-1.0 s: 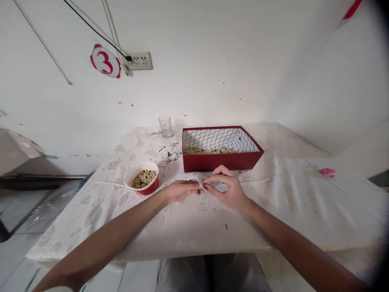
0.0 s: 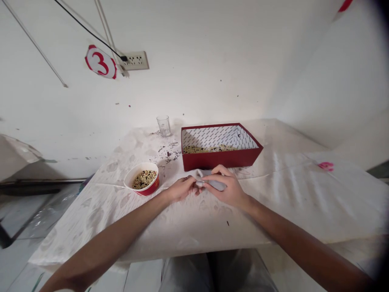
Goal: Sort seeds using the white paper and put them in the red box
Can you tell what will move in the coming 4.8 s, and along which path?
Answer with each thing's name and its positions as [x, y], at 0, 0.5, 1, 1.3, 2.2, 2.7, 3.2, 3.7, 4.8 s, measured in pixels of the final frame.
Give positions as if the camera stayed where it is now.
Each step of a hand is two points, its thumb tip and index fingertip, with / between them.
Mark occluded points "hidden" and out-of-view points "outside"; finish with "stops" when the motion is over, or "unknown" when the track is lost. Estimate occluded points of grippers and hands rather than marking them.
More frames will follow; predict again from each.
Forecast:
white paper tissue: [197, 176] [195, 175] [197, 177] [199, 177] [202, 183] [203, 187] [200, 187] [199, 179] hidden
right hand: [207, 183]/[203, 179] [209, 179]/[205, 177] [210, 180]/[207, 178] [208, 179]/[207, 179] [138, 182]/[144, 182] [200, 150]/[199, 150] [204, 160]/[201, 160] [194, 144]/[199, 150] [210, 181]/[206, 179]

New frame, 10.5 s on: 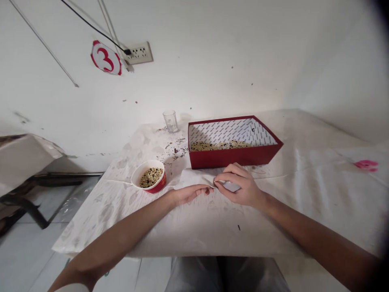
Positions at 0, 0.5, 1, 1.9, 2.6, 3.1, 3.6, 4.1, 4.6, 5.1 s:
right hand: [218, 183]/[215, 183] [219, 182]/[216, 181] [219, 181]/[217, 181] [218, 185]/[214, 182] [220, 176]/[217, 177] [218, 177]/[212, 175] [216, 181]/[211, 179] [214, 181]/[211, 180] [210, 164]/[208, 164] [159, 162]/[149, 167]

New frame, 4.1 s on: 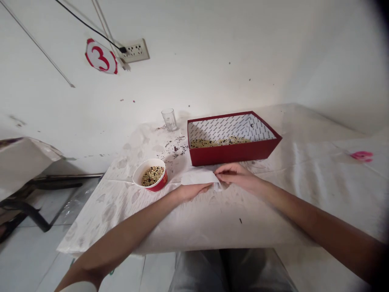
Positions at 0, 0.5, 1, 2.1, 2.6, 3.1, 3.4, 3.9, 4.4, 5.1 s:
white paper tissue: [200, 177] [202, 175] hidden [212, 171] [206, 173] [202, 177] [202, 177] [202, 175] [201, 175] [204, 178]
left hand: [215, 179]/[204, 188] [212, 178]/[212, 179] unknown
right hand: [215, 176]/[212, 176] [211, 160]/[210, 160] [160, 160]/[150, 165] [211, 148]/[217, 148] [226, 164]/[221, 166] [220, 176]/[216, 173] [219, 176]/[215, 173] [219, 175]/[215, 171] [218, 175]/[214, 171] [220, 179]/[215, 175]

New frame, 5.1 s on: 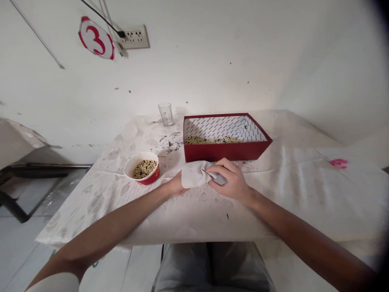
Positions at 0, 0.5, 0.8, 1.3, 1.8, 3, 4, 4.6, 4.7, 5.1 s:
white paper tissue: [196, 174] [196, 169] [196, 171] [195, 176] [193, 171] [194, 175] [194, 176] [187, 180] [186, 179] [193, 174]
left hand: [208, 178]/[212, 169] [202, 171]/[208, 169] [204, 173]/[206, 171] [201, 175]/[205, 172] [201, 169]/[206, 167] [202, 174]/[206, 168] [204, 177]/[208, 170] [198, 171]/[202, 171] stops
right hand: [212, 176]/[207, 172] [212, 172]/[209, 168] [211, 174]/[208, 171] [211, 177]/[208, 175] [211, 173]/[208, 171] [211, 175]/[208, 172] [211, 176]/[208, 174] [149, 149]/[152, 154] [143, 153]/[148, 157] [191, 128]/[191, 131]

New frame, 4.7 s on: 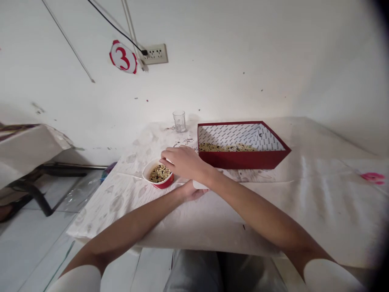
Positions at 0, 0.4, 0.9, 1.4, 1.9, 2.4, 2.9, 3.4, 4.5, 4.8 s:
white paper tissue: [200, 185] [207, 180] [209, 176] [211, 176] [213, 174] [208, 177] [207, 177] [207, 182] [207, 180] [205, 179]
left hand: [211, 177]/[214, 177] [212, 179]/[215, 177] [209, 172]/[217, 174] [213, 175]/[222, 168] [214, 175]/[218, 167] [215, 176]/[218, 170] [213, 177]/[216, 174] [216, 180]/[220, 176] [215, 180]/[219, 175] [212, 179]/[217, 173]
right hand: [162, 158]/[166, 161] [205, 135]/[205, 137] [226, 153]/[218, 148] [226, 157]/[224, 156] [226, 148]/[224, 149] [226, 175]/[222, 172] [225, 177]/[221, 175] [224, 182]/[221, 179] [224, 179]/[219, 176] [222, 179]/[218, 176]

